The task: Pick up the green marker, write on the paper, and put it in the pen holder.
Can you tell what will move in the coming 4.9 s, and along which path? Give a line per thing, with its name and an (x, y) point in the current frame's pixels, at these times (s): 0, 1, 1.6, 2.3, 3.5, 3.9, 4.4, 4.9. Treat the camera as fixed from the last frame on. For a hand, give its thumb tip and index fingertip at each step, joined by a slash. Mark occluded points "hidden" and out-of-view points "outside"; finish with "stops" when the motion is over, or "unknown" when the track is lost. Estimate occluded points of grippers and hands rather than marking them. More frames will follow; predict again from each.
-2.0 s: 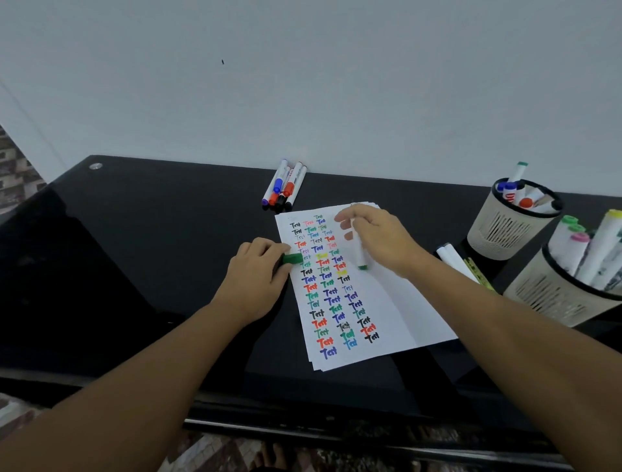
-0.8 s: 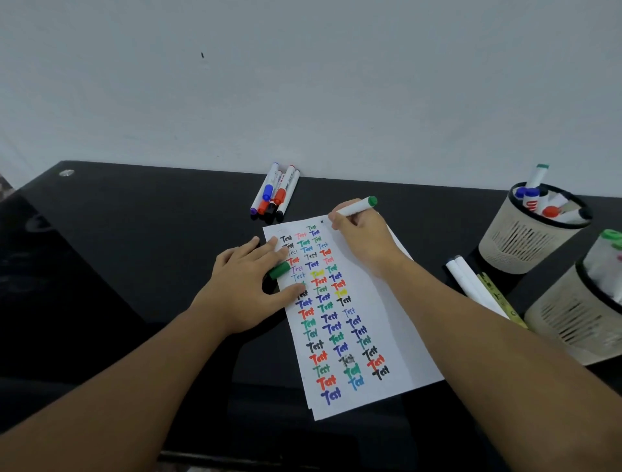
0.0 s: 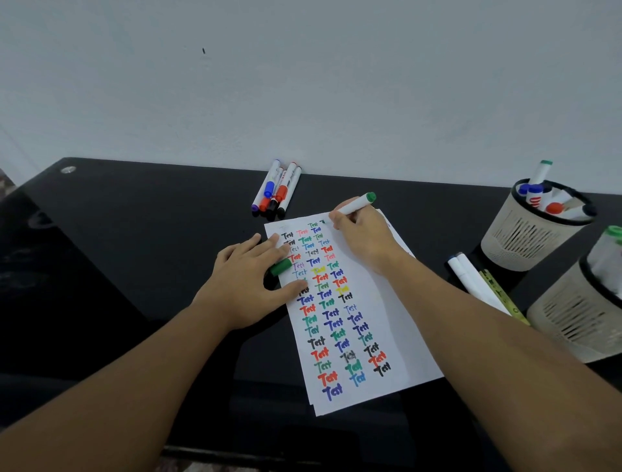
green marker: (352, 206) (354, 206) (356, 206) (357, 203) (307, 252) (315, 243) (348, 253) (386, 247)
green marker cap: (281, 267) (281, 267) (280, 266) (279, 260) (278, 252) (300, 229) (334, 240) (413, 219)
left hand: (305, 280)/(289, 242) (304, 280)/(289, 242) (304, 280)/(289, 240) (279, 264)/(279, 251) (272, 259)/(278, 242) (296, 269)/(266, 207) (304, 285)/(283, 243) (327, 306)/(304, 240)
right hand: (333, 209)/(336, 216) (336, 208)/(338, 214) (339, 208)/(341, 217) (348, 203)/(343, 194) (303, 254)/(294, 241) (312, 246)/(293, 203) (336, 252)/(324, 225) (376, 257)/(376, 238)

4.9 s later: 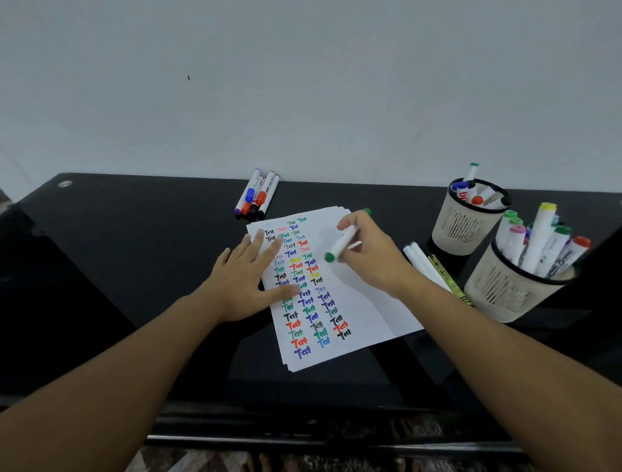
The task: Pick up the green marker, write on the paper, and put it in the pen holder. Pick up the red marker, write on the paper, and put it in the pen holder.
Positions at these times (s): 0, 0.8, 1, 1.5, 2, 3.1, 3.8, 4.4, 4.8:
green marker: (346, 237) (483, 137) (495, 147) (493, 175) hidden hidden hidden (487, 190) (487, 190)
green marker cap: (366, 213) (463, 168) (479, 180) hidden hidden hidden hidden hidden hidden
red marker: (265, 187) (265, 187) (265, 187) (265, 187) (265, 187) (265, 187) (267, 198) (292, 218) (306, 248)
red marker cap: (260, 198) (260, 198) (260, 198) (260, 198) (260, 198) (260, 198) (264, 202) (284, 218) (296, 248)
left hand: (297, 287)/(280, 235) (299, 291)/(282, 247) (299, 291)/(282, 247) (299, 292)/(282, 247) (299, 291)/(281, 248) (292, 280)/(273, 245) (293, 278)/(274, 245) (290, 273)/(271, 241) (278, 264)/(266, 235)
right hand: (339, 247)/(337, 230) (471, 140)/(490, 139) (487, 150)/(507, 145) (479, 162)/(495, 158) (469, 163)/(474, 155) (275, 205)/(255, 193) (273, 209)/(258, 191) (282, 222)/(275, 195) (300, 250)/(298, 244)

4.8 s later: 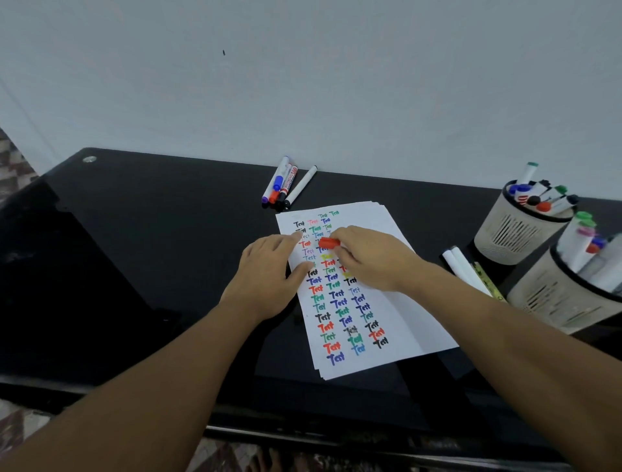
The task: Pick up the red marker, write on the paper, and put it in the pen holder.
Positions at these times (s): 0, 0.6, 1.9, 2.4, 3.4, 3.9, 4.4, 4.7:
red marker: (338, 244) (329, 248) (364, 204) (360, 205) (366, 204) stops
red marker cap: (328, 243) (308, 252) (309, 254) (309, 254) (309, 254) (310, 254) (307, 256) (304, 255)
left hand: (310, 260)/(297, 227) (301, 257)/(301, 246) (308, 258)/(309, 235) (308, 258)/(310, 235) (307, 257)/(310, 235) (308, 257)/(310, 235) (308, 259)/(308, 235) (305, 259)/(302, 248)
right hand: (334, 246)/(330, 239) (333, 244)/(325, 228) (346, 204)/(346, 212) (343, 207)/(345, 215) (348, 206)/(350, 218) (350, 205)/(351, 215) (349, 207)/(351, 218) (361, 200)/(355, 194)

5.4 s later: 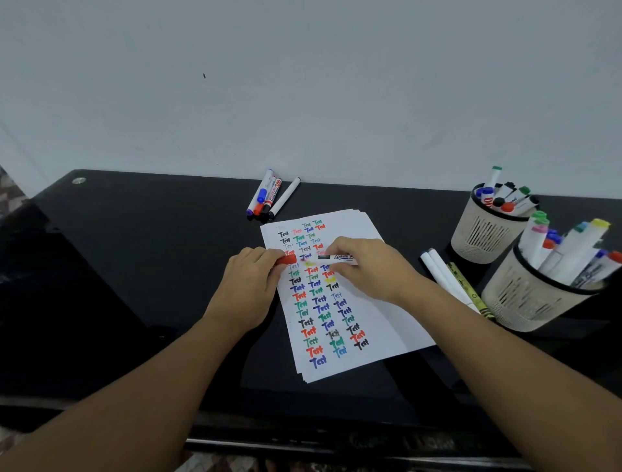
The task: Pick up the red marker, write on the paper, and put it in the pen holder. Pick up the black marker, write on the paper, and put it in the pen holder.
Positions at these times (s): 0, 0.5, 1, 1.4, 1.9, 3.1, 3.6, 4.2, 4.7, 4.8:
red marker: (339, 258) (317, 263) (317, 245) (338, 256) (361, 233) (513, 188) hidden hidden hidden hidden
red marker cap: (287, 259) (291, 263) (306, 237) (325, 247) (389, 209) hidden hidden hidden hidden hidden
left hand: (282, 263)/(284, 252) (286, 268)/(288, 252) (302, 277)/(282, 239) (307, 284)/(287, 253) (311, 288)/(292, 250) (311, 289)/(291, 250) (310, 285)/(285, 248) (307, 280)/(285, 249) stops
right hand: (332, 262)/(326, 252) (314, 264)/(307, 254) (319, 249)/(298, 214) (329, 258)/(313, 234) (357, 245)/(357, 225) (523, 160)/(524, 164) (456, 167)/(456, 174) (319, 222)/(308, 207) (291, 211)/(276, 198) (294, 213)/(278, 198)

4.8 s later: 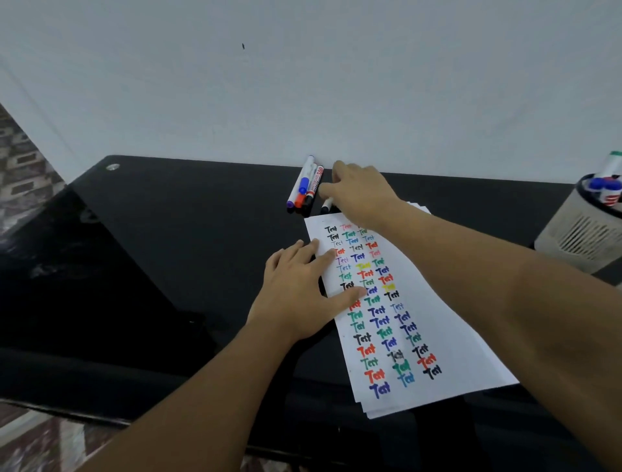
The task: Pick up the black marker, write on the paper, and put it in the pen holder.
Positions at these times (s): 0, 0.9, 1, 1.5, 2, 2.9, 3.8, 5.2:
black marker with white barrel: (329, 199) (364, 236) (370, 251) (373, 255) (389, 231) (423, 210) stops
white marker cap with black tip: (327, 205) (351, 235) (351, 250) (346, 264) (345, 263) hidden hidden hidden
left hand: (362, 287)/(334, 244) (344, 268)/(322, 231) (340, 267)/(323, 231) (333, 266)/(331, 258) (336, 274)/(355, 249) (337, 271)/(350, 246) stops
right hand: (340, 205)/(322, 187) (359, 234)/(350, 229) (356, 245)/(345, 235) (377, 251)/(358, 233) (397, 231)/(389, 212) (390, 211)/(390, 218) (393, 213)/(395, 220) (396, 211)/(398, 219)

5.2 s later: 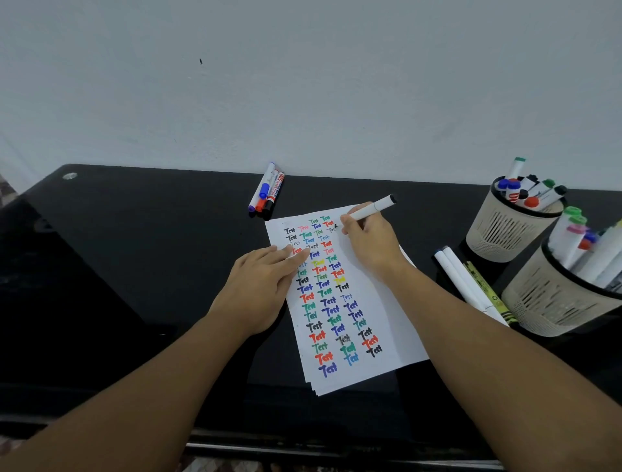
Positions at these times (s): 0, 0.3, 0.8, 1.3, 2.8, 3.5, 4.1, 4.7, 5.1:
black marker with white barrel: (368, 210) (371, 210) (376, 211) (344, 231) (325, 256) (348, 245) (358, 229) (403, 207) (436, 197)
white marker cap with black tip: hidden hidden (292, 261) (295, 259) (302, 250) (331, 228) (392, 216) (391, 256) (402, 240)
left hand: (293, 268)/(305, 244) (293, 268)/(305, 243) (289, 265)/(291, 248) (286, 264)/(289, 250) (301, 269)/(284, 227) (313, 281)/(294, 249) (317, 285)/(294, 249) stops
right hand: (346, 212)/(348, 219) (348, 212)/(351, 221) (357, 207)/(353, 203) (346, 214)/(336, 205) (324, 257)/(309, 229) (335, 247)/(323, 213) (359, 247)/(351, 219) (400, 210)/(379, 217) (417, 198)/(402, 210)

